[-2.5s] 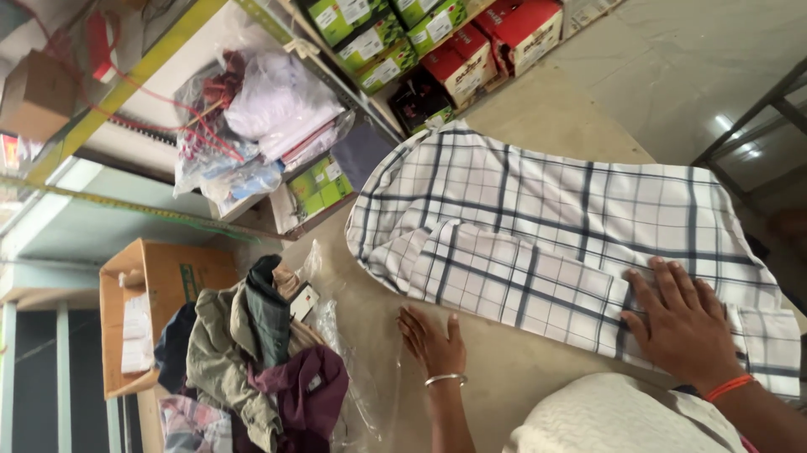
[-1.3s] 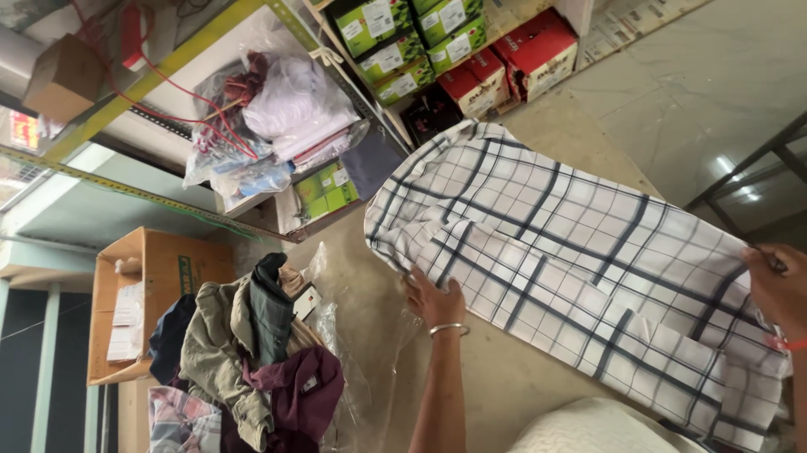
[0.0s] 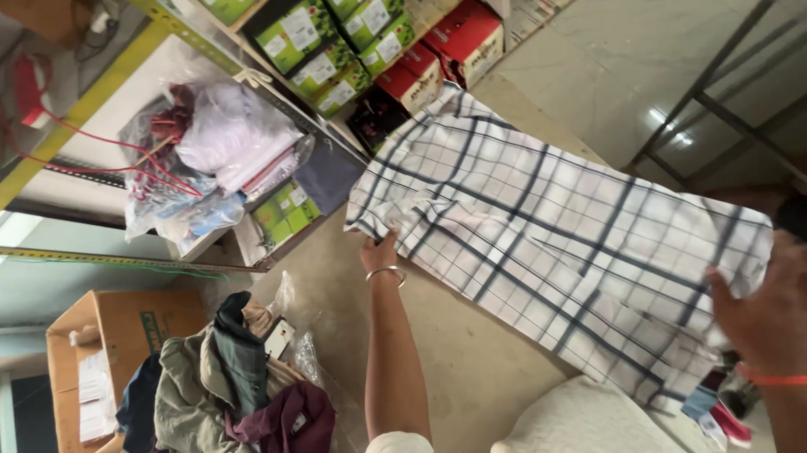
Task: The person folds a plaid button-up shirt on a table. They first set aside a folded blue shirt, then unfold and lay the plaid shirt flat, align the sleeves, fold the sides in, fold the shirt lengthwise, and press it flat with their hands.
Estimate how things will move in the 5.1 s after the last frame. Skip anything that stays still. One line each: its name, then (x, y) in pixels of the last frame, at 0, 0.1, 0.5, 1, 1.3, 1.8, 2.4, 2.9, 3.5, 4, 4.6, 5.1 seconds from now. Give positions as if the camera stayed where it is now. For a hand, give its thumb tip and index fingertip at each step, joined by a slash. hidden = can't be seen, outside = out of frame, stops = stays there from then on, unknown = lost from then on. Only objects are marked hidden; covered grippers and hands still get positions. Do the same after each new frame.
white and navy plaid shirt: (549, 242) (545, 240) (543, 241) (542, 241) (536, 235) (533, 238) (535, 239) (546, 247) (529, 248) (510, 255) (540, 281) (558, 292)
left hand: (396, 228)/(388, 225) (392, 233)/(388, 234) (398, 249)/(395, 255) (400, 259)/(364, 249) (452, 304)/(435, 282) (460, 319)/(453, 299) (571, 386)/(571, 352) (629, 387)/(649, 376) (589, 432)/(589, 396) outside/(574, 428) outside/(527, 448) outside/(525, 452)
right hand: (707, 274)/(765, 250) (667, 315)/(713, 288) (673, 345)/(678, 331) (694, 356)/(749, 340) (676, 374)/(670, 366) (663, 376)/(671, 385) (709, 397)/(694, 378) (666, 410)/(651, 381) (741, 244)/(742, 233) (606, 230)/(595, 224) (699, 310)/(695, 321) (731, 346)/(741, 330)

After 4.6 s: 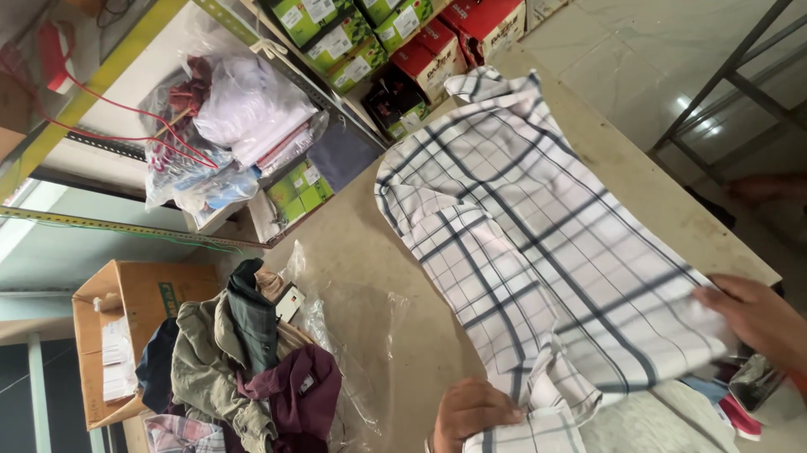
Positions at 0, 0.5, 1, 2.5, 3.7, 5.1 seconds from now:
white and navy plaid shirt: (536, 258) (549, 265) (556, 291) (586, 292) (504, 224) (516, 250)
left hand: (499, 437)/(513, 416) (494, 429)/(511, 420) (506, 429)/(498, 429) (386, 391)/(363, 376) (335, 280)/(310, 261) (394, 305)/(356, 275)
right hand: (700, 290)/(696, 302) (732, 327)/(744, 312) (515, 175)/(510, 144) (644, 177)/(683, 146) (568, 130)/(583, 87) (537, 365)/(523, 355)

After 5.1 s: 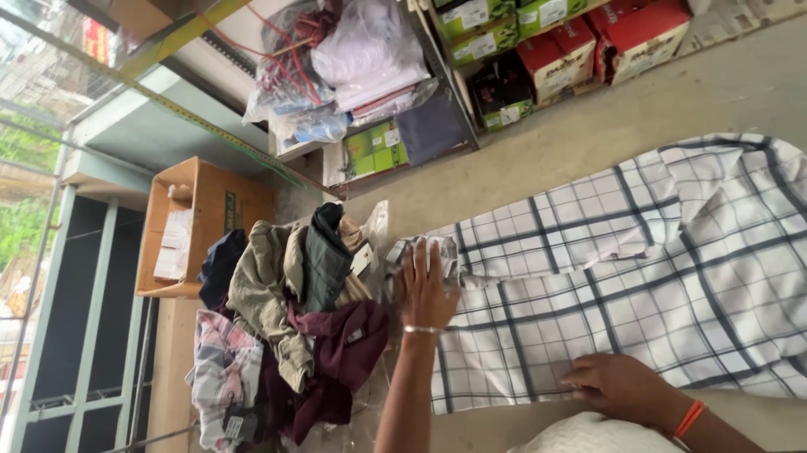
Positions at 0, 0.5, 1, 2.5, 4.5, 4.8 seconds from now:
white and navy plaid shirt: (605, 277) (608, 273) (602, 275) (608, 243) (618, 260) (618, 266)
left hand: (457, 283)/(432, 241) (407, 282)/(408, 270) (422, 291)/(415, 275) (497, 359)/(453, 313) (433, 327)/(424, 325) (415, 341)/(412, 338)
right hand: (578, 396)/(564, 381) (590, 342)/(582, 327) (592, 252)/(606, 212) outside unknown

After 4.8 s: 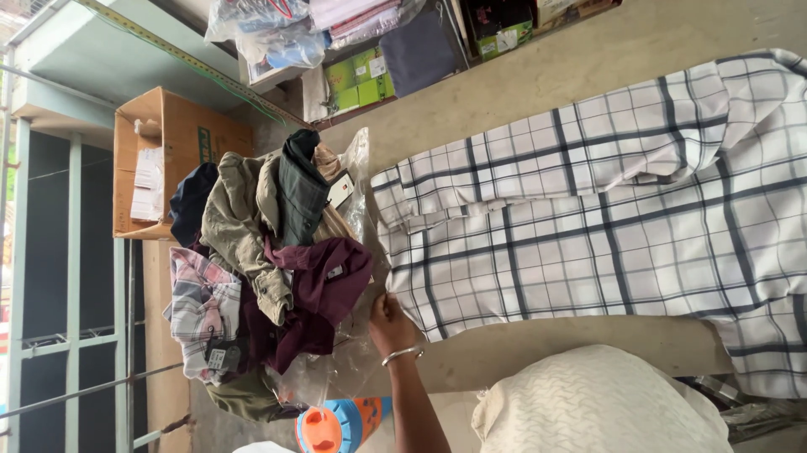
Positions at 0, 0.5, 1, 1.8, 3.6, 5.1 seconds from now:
white and navy plaid shirt: (599, 211) (600, 211) (593, 210) (599, 214) (609, 232) (608, 213)
left hand: (393, 293)/(391, 291) (422, 313)/(409, 320) (412, 320)/(389, 308) (453, 343)/(456, 328) (432, 335)/(435, 326) (434, 229)/(436, 228)

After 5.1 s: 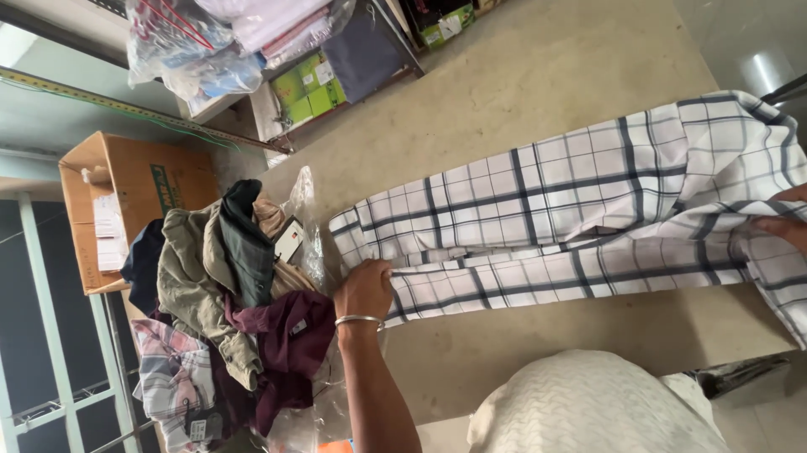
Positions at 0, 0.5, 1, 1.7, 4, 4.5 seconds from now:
white and navy plaid shirt: (567, 220) (550, 226) (550, 226) (550, 226) hidden (540, 235)
left hand: (388, 267)/(391, 264) (446, 247)/(416, 220) (402, 253)/(364, 238) (398, 246)/(360, 231) (402, 246)/(366, 231) (408, 259)/(364, 244)
right hand: (751, 211)/(761, 206) (620, 228)/(661, 169) (611, 216)/(637, 181) (618, 217)/(646, 182) unknown

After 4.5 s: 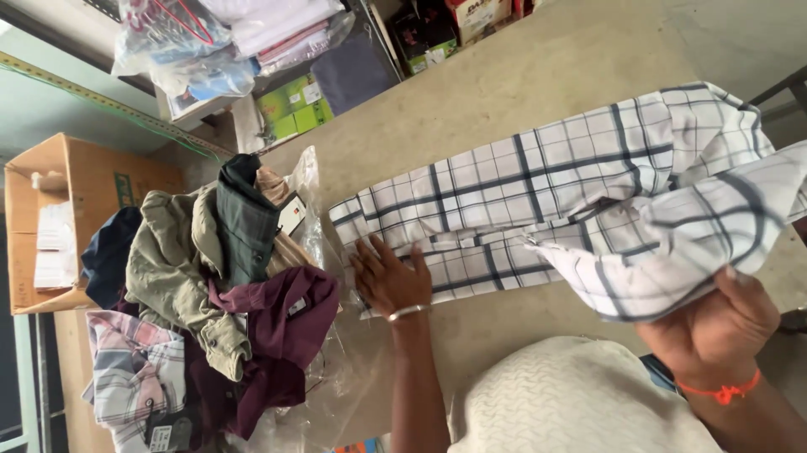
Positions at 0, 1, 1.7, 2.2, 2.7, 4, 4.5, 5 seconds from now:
white and navy plaid shirt: (567, 204) (570, 214) (558, 217) (559, 215) (549, 203) (541, 164) (546, 165) (555, 165)
left hand: (420, 248)/(375, 233) (471, 431)/(467, 390) (387, 388)/(386, 340) (365, 261)/(368, 236) (428, 263)/(388, 248) (458, 282)/(420, 257) (396, 260)/(368, 245) (399, 269)/(383, 259)
right hand: (718, 262)/(686, 210) (737, 332)/(731, 320) (634, 262)/(627, 253) (601, 210)/(606, 184) (610, 195)/(647, 160) (585, 131)/(596, 74) (498, 340)/(475, 312) (501, 356)/(472, 325)

